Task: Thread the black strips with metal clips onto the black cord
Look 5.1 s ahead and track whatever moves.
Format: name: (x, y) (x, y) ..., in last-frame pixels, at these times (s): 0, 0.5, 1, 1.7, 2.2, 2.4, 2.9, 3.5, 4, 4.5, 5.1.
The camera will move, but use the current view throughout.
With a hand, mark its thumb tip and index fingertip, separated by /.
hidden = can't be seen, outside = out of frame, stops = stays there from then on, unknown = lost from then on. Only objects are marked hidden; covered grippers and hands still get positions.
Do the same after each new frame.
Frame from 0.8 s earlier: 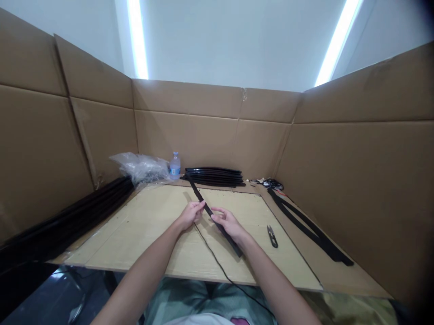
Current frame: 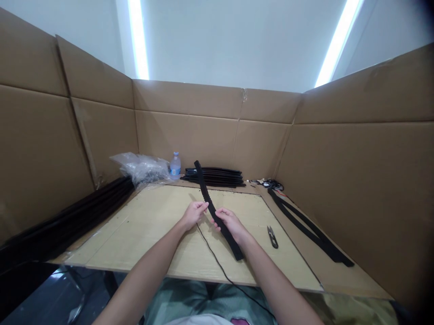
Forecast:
left hand: (209, 203)/(205, 212) (211, 205)/(207, 212) (212, 205)/(208, 209) (216, 210)/(215, 215) (216, 208)/(213, 213) (217, 209)/(215, 219) (217, 207)/(214, 215) (214, 206)/(210, 214) (214, 211)/(212, 212) (211, 206)/(209, 209) (208, 204)/(205, 206)
right hand: (216, 212)/(218, 214) (212, 217)/(214, 215) (214, 211)/(219, 215) (217, 206)/(215, 214) (217, 206)/(215, 213) (215, 207)/(215, 213) (217, 205)/(217, 217) (217, 206)/(216, 214) (217, 204)/(216, 217) (213, 215)/(216, 215) (215, 212)/(213, 206)

